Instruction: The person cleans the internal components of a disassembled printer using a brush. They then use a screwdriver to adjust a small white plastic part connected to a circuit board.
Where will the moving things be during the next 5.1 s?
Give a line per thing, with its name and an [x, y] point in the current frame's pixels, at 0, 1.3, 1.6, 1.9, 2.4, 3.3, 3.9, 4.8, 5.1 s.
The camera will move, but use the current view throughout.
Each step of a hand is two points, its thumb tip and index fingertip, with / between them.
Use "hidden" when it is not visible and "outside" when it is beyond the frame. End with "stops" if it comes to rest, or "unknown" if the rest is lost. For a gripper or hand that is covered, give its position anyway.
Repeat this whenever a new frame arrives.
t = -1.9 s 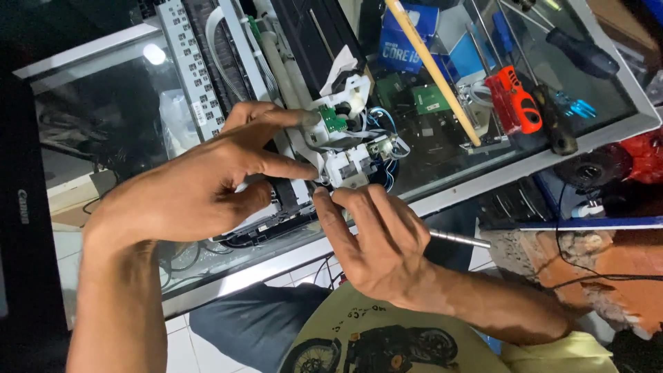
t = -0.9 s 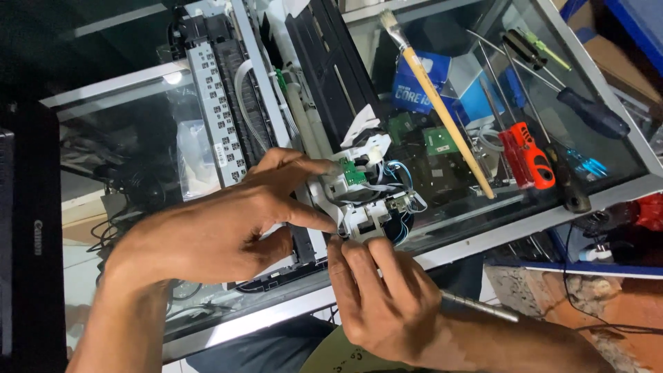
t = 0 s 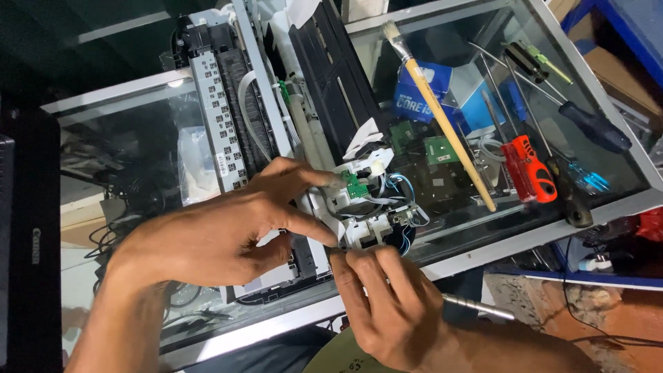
silver precision screwdriver: [452, 299] [460, 240] [454, 229] [455, 227] [452, 231] [464, 275] [461, 284] [449, 289] [449, 291]
left hand: [278, 250]/[343, 244] [310, 224]/[327, 212] [312, 230]/[325, 218] [314, 227]/[322, 211] [316, 225]/[324, 215] [317, 242]/[332, 228] [332, 250]/[332, 220] [336, 245]/[325, 225] [336, 246]/[325, 226]
right hand: [342, 254]/[337, 260] [354, 244]/[343, 252] [344, 243]/[351, 258] [344, 242]/[350, 256] [356, 239]/[347, 242] [342, 255]/[341, 253] [342, 276]/[342, 269] [348, 275]/[331, 263] [339, 278]/[330, 262]

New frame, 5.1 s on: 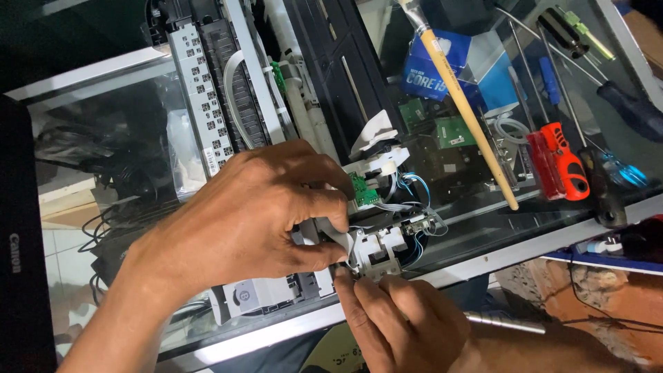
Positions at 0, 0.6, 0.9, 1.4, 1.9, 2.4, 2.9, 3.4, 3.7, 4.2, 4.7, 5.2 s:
silver precision screwdriver: [479, 318] [486, 324] [501, 306] [506, 251] [503, 243] [436, 218] [418, 200] [412, 191] [439, 198] [378, 188] [354, 163] [359, 160]
left hand: [346, 261]/[333, 238] [346, 262]/[336, 237] [344, 259]/[330, 236] [345, 261]/[345, 234] [336, 243]/[336, 215] [301, 215]/[330, 220] [285, 210]/[323, 215] [274, 198]/[318, 208] [294, 212]/[319, 217] [291, 196]/[319, 203] [311, 187]/[311, 190] [301, 187]/[294, 198]
right hand: [349, 297]/[339, 276] [345, 299]/[335, 272] [344, 318]/[334, 268] [352, 269]/[346, 258] [345, 299]/[327, 255] [344, 279]/[337, 282] [362, 279]/[344, 324] [363, 262]/[337, 313] [374, 264]/[344, 307] [332, 261]/[342, 292] [324, 257]/[322, 285] [328, 243]/[315, 274]

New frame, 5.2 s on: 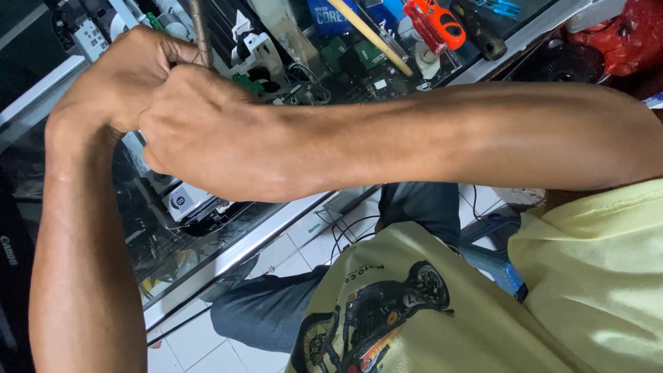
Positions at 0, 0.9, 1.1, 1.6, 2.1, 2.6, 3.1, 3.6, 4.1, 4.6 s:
silver precision screwdriver: [202, 39] [235, 39] [229, 35] [224, 44] [227, 32] [390, 158] [357, 157] [351, 149] [351, 139] [355, 147]
left hand: [189, 96]/[175, 97] [185, 96]/[201, 102] [190, 96]/[200, 102] [195, 97]/[208, 101] [196, 98]/[204, 99] [240, 123]/[217, 99] [239, 133]/[229, 101] [244, 145]/[235, 93] [248, 141]/[236, 93] [236, 140]/[237, 87]
right hand: [215, 124]/[219, 158] [219, 126]/[200, 151] [217, 128]/[196, 148] [213, 134]/[200, 162] [227, 121]/[209, 148] [273, 151]/[278, 166] [264, 144]/[266, 159] [261, 140]/[259, 149] [258, 149]/[263, 149] [261, 155]/[266, 150]

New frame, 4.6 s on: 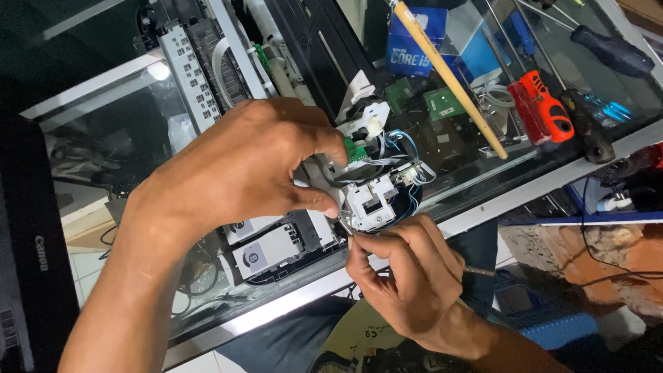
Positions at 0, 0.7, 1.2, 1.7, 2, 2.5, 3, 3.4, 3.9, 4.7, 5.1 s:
silver precision screwdriver: [471, 269] [473, 271] [473, 277] [473, 274] [471, 268] [470, 263] [465, 255] [460, 247] [464, 247] stops
right hand: [352, 240]/[362, 239] [366, 223]/[357, 248] [369, 223]/[366, 254] [348, 220]/[362, 253] [344, 222]/[356, 245] [348, 228]/[346, 230] [341, 240]/[339, 233] [335, 255]/[336, 230] [344, 241]/[333, 224] [347, 257]/[340, 228] [353, 235]/[337, 219]

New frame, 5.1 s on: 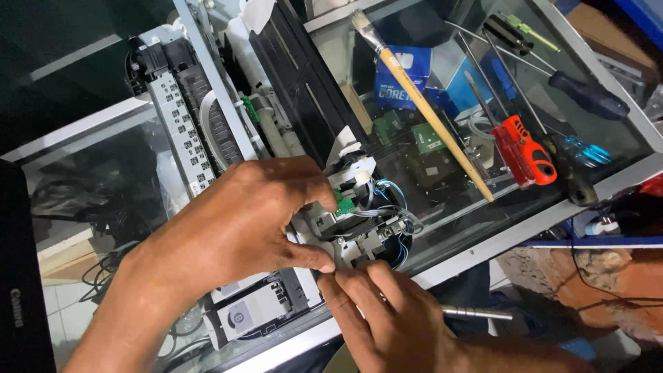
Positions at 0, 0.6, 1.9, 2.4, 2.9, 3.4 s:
silver precision screwdriver: [456, 311] [458, 323] [462, 318] [464, 328] hidden hidden
right hand: [342, 297]/[325, 276] [332, 271]/[329, 284] [326, 309]/[323, 289] [324, 310]/[327, 293] [324, 297]/[330, 293] [320, 308]/[333, 291]

